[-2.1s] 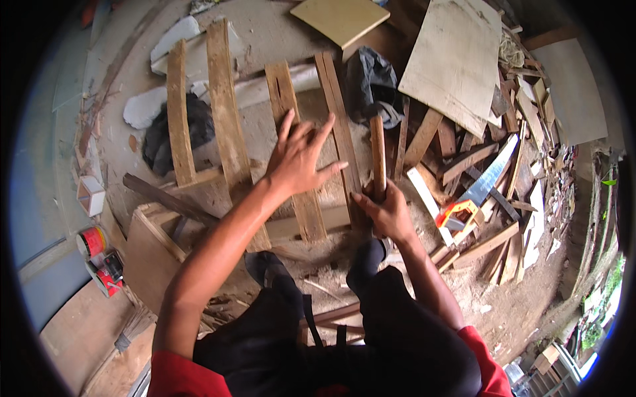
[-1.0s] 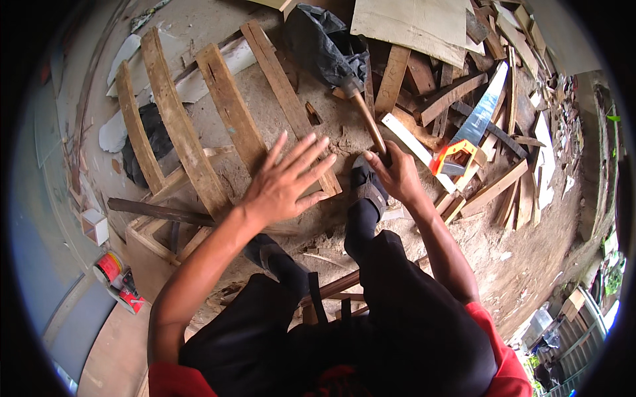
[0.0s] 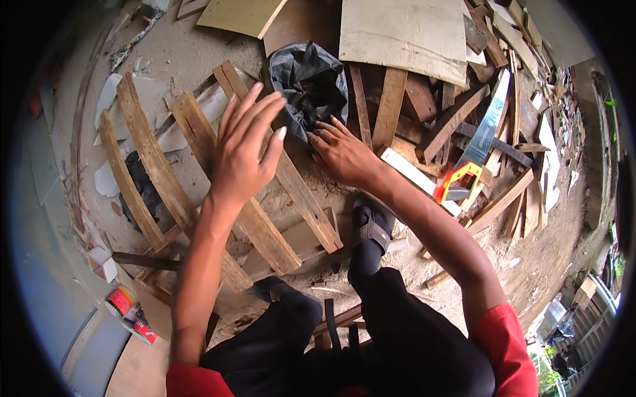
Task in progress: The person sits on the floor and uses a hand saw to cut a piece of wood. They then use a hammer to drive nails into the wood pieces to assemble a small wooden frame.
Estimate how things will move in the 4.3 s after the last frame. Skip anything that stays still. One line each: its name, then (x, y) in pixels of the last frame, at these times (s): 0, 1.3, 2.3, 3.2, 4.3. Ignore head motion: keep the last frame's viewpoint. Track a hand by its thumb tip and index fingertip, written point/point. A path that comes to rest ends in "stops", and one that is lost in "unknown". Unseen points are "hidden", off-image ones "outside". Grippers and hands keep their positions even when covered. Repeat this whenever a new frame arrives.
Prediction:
left hand: (285, 136)/(283, 107) (293, 129)/(294, 120) (269, 113)/(275, 93) (297, 232)/(302, 224) (324, 239)/(330, 222)
right hand: (316, 154)/(309, 132) (318, 86)/(313, 86) (315, 109)/(304, 107) (327, 227)/(325, 214) (345, 245)/(341, 235)

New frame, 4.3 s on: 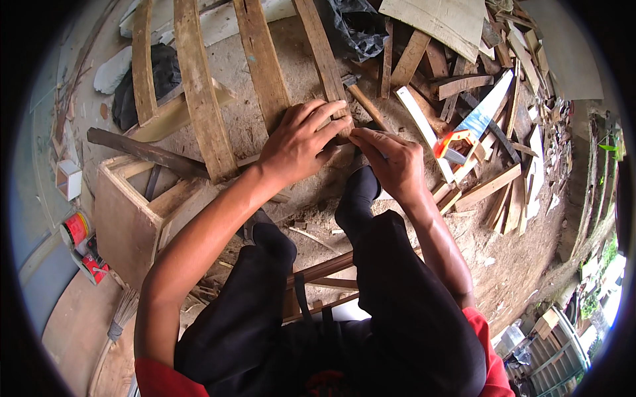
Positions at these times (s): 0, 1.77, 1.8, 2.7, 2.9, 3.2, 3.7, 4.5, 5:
claw hammer with wooden handle: (368, 106) (367, 107) (368, 109) (406, 139) (405, 160) (403, 164) (417, 174) (401, 174) (404, 168)
left hand: (333, 145)/(348, 120) (346, 144)/(343, 137) (346, 144)/(343, 136) (338, 140)/(333, 132) (339, 142)/(339, 131) (341, 142)/(341, 136) (342, 144)/(346, 134) (343, 148)/(350, 135) (336, 147)/(346, 139)
right hand: (360, 144)/(359, 132) (369, 123)/(383, 114) (370, 124)/(383, 116) (409, 167)/(407, 176) (412, 189)/(419, 185) (414, 196)/(419, 178) (413, 199)/(421, 179) (402, 204)/(409, 192) (402, 195)/(411, 189)

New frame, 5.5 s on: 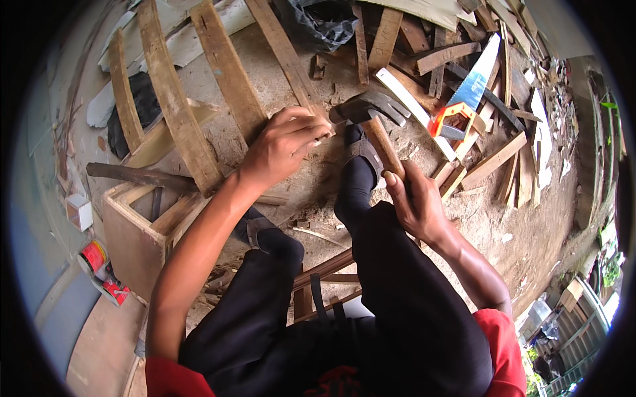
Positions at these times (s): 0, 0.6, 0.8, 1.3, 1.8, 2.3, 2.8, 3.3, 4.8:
claw hammer with wooden handle: (384, 145) (380, 165) (382, 158) (379, 161) (405, 177) (400, 170) (379, 163) (413, 164) (376, 160)
left hand: (313, 141)/(326, 130) (310, 144)/(320, 134) (311, 144)/(320, 132) (313, 144)/(316, 138) (316, 142)/(324, 131) (315, 139)/(325, 133) (315, 141)/(325, 132) (312, 143)/(324, 135) (324, 92)/(308, 97)
right hand: (386, 178)/(395, 178) (384, 190)/(393, 174) (388, 189)/(396, 168) (392, 192)/(397, 169) (397, 195)/(404, 175) (400, 196)/(407, 173) (394, 193)/(399, 172) (401, 192)/(411, 176) (379, 189)/(384, 176)

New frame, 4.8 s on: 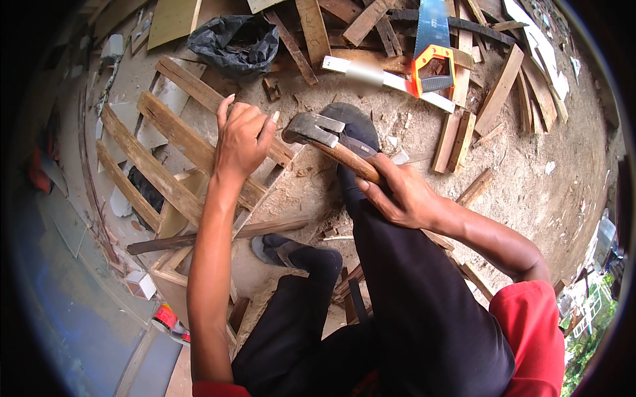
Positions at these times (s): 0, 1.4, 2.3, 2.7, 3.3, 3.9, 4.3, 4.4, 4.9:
claw hammer with wooden handle: (350, 159) (337, 175) (355, 169) (344, 180) (368, 176) (339, 182) (357, 179) (352, 177) (342, 175)
left hand: (275, 117)/(266, 127) (255, 86)/(270, 106) (263, 88)/(269, 103) stops
right hand: (364, 187)/(366, 171) (363, 211)/(365, 214) (370, 210)/(378, 213) (371, 217)/(379, 215) (369, 213)/(373, 216) (350, 218)/(347, 232) (361, 209)/(352, 223) (352, 207)/(349, 220) (353, 206)/(352, 217)

